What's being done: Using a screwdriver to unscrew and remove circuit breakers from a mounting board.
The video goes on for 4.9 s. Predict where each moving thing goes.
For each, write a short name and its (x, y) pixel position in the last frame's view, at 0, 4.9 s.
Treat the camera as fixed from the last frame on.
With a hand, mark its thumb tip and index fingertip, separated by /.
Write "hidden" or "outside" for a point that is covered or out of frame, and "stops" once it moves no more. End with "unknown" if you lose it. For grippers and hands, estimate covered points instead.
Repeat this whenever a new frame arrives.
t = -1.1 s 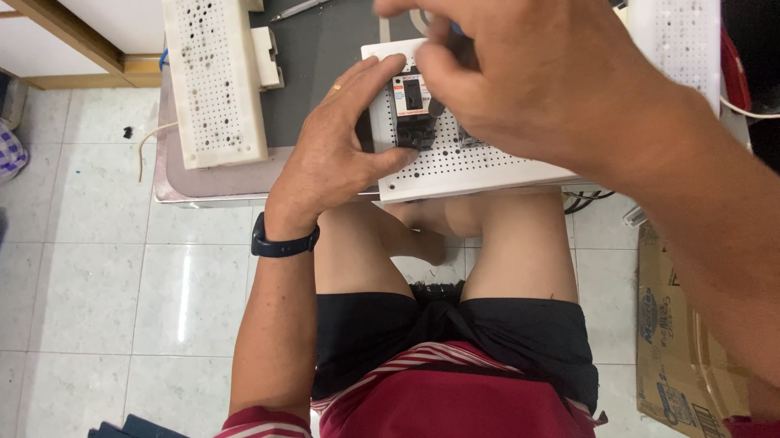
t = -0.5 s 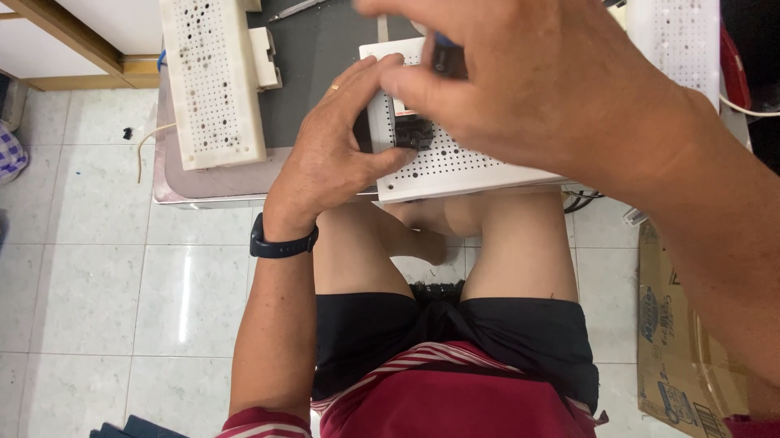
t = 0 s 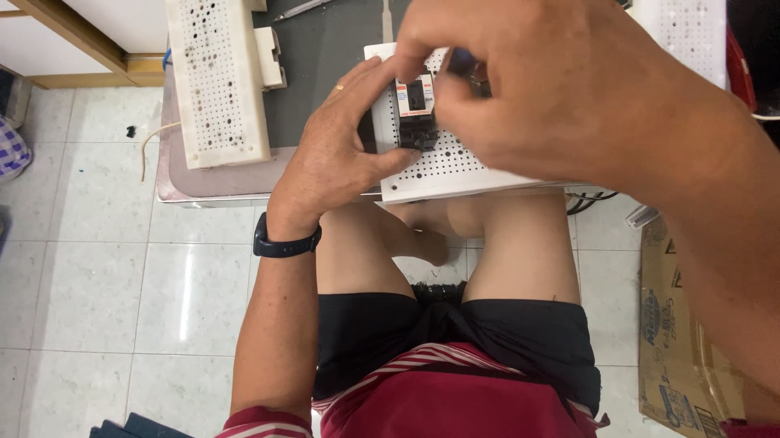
blue and black screwdriver: (458, 63) (466, 49)
right hand: (468, 76)/(423, 83) (473, 50)/(480, 42)

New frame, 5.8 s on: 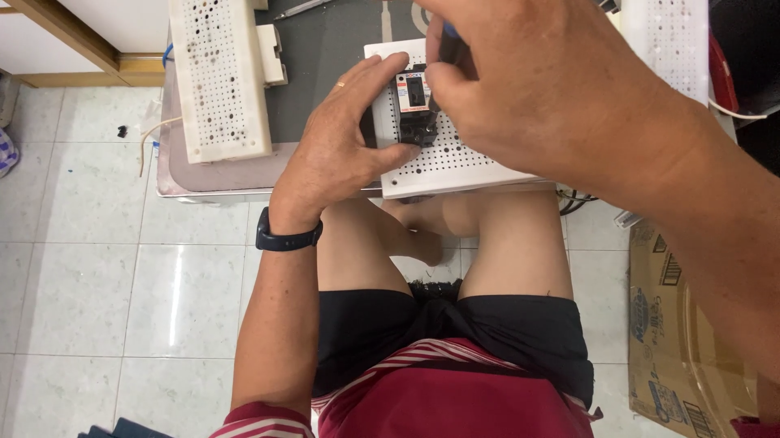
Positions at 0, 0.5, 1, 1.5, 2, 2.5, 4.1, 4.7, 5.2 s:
blue and black screwdriver: (450, 46) (482, 49) (483, 86) (478, 88) (484, 89) (492, 100) (415, 61) (415, 73) (415, 71)
small metal screw: hidden (446, 122) (450, 146) stops
left hand: (411, 153)/(404, 58) (410, 152)/(403, 59) (410, 152)/(405, 58) (412, 154)/(405, 59) (411, 153)/(405, 58) (413, 154)/(405, 58) (410, 155)/(406, 56) (407, 154)/(409, 65) (410, 153)/(414, 84)
right hand: (457, 43)/(450, 43) (492, 25)/(510, 37) (493, 70)/(432, 25) (480, 69)/(426, 34) (488, 69)/(435, 34) (499, 83)/(456, 38) (459, 37)/(471, 76) (402, 35)/(417, 51) (423, 59)/(349, 41)

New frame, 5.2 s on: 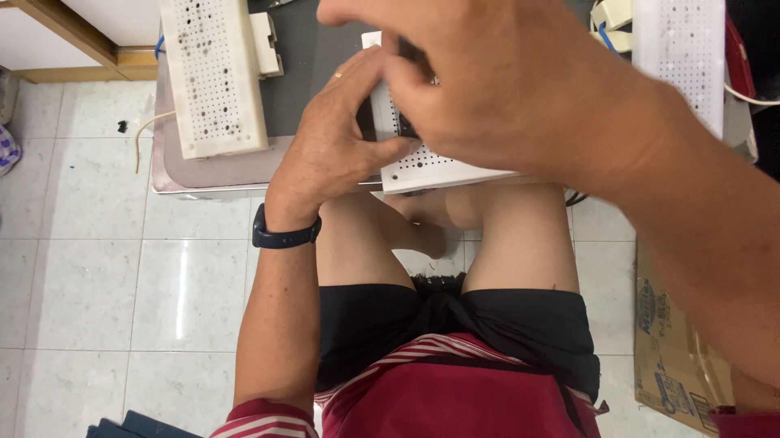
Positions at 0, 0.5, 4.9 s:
right hand: (423, 46)/(344, 27) (421, 16)/(430, 17) (412, 42)/(344, 13)

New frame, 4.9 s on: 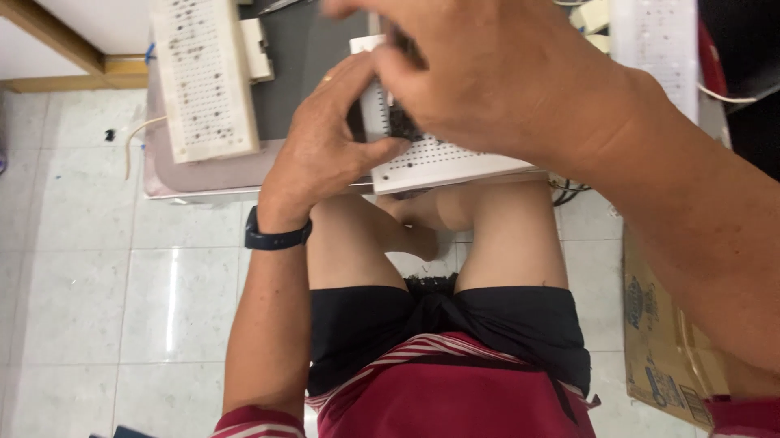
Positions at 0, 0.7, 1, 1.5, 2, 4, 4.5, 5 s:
left hand: (401, 142)/(400, 81) (406, 140)/(401, 69) (414, 137)/(388, 116) (391, 143)/(403, 82) (402, 138)/(394, 86) (399, 143)/(392, 63) stops
right hand: (399, 44)/(333, 17) (405, 26)/(454, 54) (425, 30)/(454, 85) (403, 52)/(360, 56) (404, 46)/(425, 69) unknown

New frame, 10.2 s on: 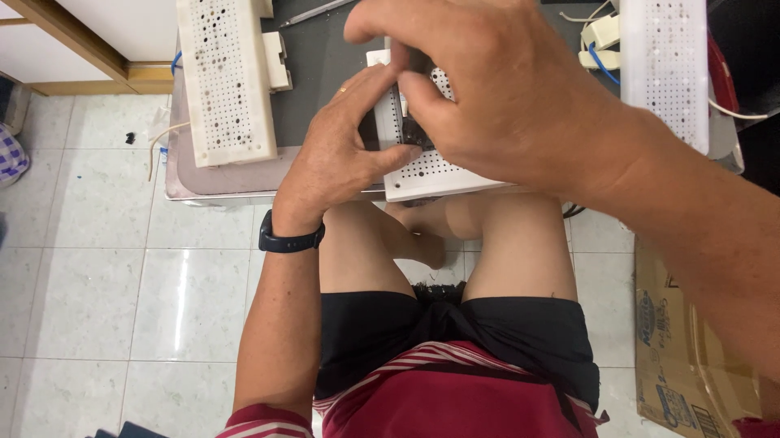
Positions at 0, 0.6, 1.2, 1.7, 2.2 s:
blue and black screwdriver: (417, 66) (429, 68) (441, 58) (449, 121) (442, 132)
right hand: (428, 65)/(368, 52) (431, 72)/(371, 25) (459, 55)/(378, 19) (458, 90)/(400, 65) (442, 104)/(379, 83)

